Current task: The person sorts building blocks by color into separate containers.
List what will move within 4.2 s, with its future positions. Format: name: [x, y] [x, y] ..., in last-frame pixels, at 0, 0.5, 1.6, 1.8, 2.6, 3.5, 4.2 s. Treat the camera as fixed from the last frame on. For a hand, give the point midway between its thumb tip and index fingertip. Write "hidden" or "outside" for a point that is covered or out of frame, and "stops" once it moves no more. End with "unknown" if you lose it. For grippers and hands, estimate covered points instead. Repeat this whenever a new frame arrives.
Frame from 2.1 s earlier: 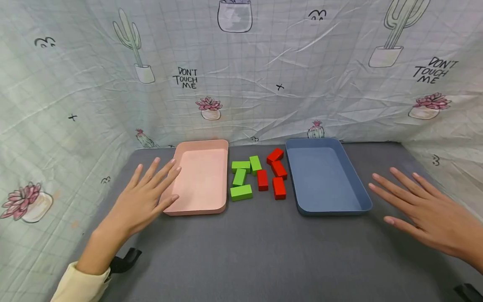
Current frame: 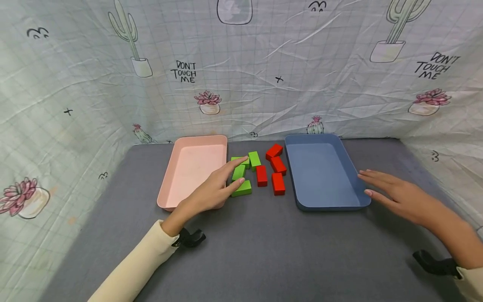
red rectangular block: [278, 184] [278, 184] [278, 184] [278, 184] [285, 204] [281, 186] [285, 179]
left hand: [245, 169] [263, 174] [275, 184] [276, 185] [280, 204] [280, 187] [282, 180]

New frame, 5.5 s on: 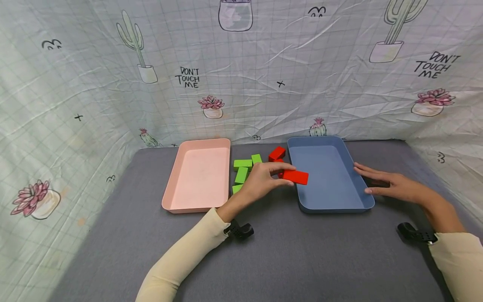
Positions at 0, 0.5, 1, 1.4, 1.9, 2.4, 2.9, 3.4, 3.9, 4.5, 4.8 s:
red rectangular block: [296, 177] [300, 177] [306, 179] [311, 177] [310, 177] [312, 176] [316, 173] [318, 171] [323, 168] [330, 168] [336, 171]
left hand: [292, 178] [297, 178] [304, 179] [308, 175] [308, 176] [309, 175] [313, 172] [316, 169] [320, 166] [328, 166] [333, 169]

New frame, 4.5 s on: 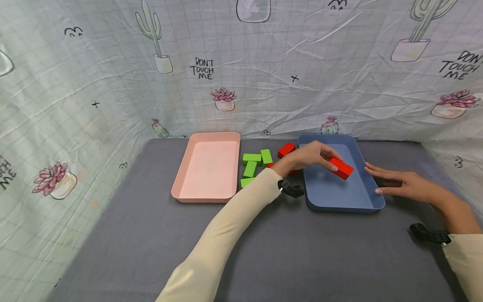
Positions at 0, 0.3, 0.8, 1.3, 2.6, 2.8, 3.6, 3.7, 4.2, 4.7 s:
red rectangular block: [341, 168] [347, 171] [353, 178] [354, 185] stops
red rectangular block: [271, 166] [271, 166] [271, 166] [271, 166] [271, 166] [271, 166] [271, 166] [271, 166] [271, 166] [280, 173]
left hand: [339, 166] [345, 169] [352, 175] [353, 182] [317, 163] [306, 161] [276, 167] [274, 167] [269, 169] [272, 172]

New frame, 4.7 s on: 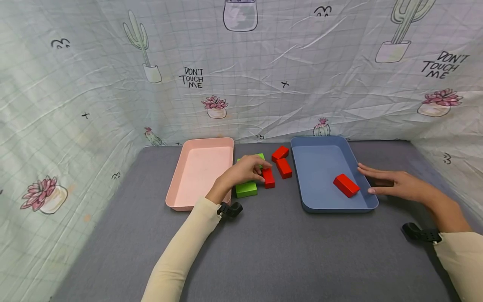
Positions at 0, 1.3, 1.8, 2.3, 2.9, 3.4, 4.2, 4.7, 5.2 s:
red rectangular block: [269, 177] [275, 182] [279, 181] [282, 182] [283, 182] [285, 177] [290, 174] [293, 176] [294, 177]
left hand: [266, 175] [275, 185] [281, 184] [283, 184] [283, 184] [286, 180] [290, 177] stops

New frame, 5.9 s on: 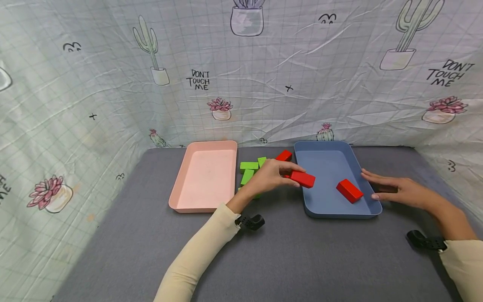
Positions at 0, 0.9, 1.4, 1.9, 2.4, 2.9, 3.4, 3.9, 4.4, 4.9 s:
red rectangular block: [303, 179] [310, 180] [312, 181] [315, 182] [320, 182] [319, 180] [322, 181] [325, 184] [327, 184] [321, 180]
left hand: [300, 180] [308, 181] [310, 182] [312, 184] [317, 183] [318, 181] [320, 179] [321, 182] [323, 181] [319, 178]

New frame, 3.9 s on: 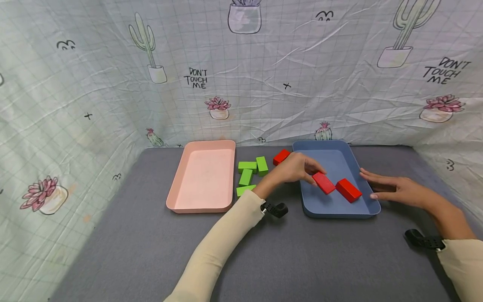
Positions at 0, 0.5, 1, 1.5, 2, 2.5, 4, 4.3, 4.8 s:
left hand: [320, 180] [322, 180] [318, 176] [319, 175] [323, 175] [323, 174] [313, 162] [294, 159] [285, 168]

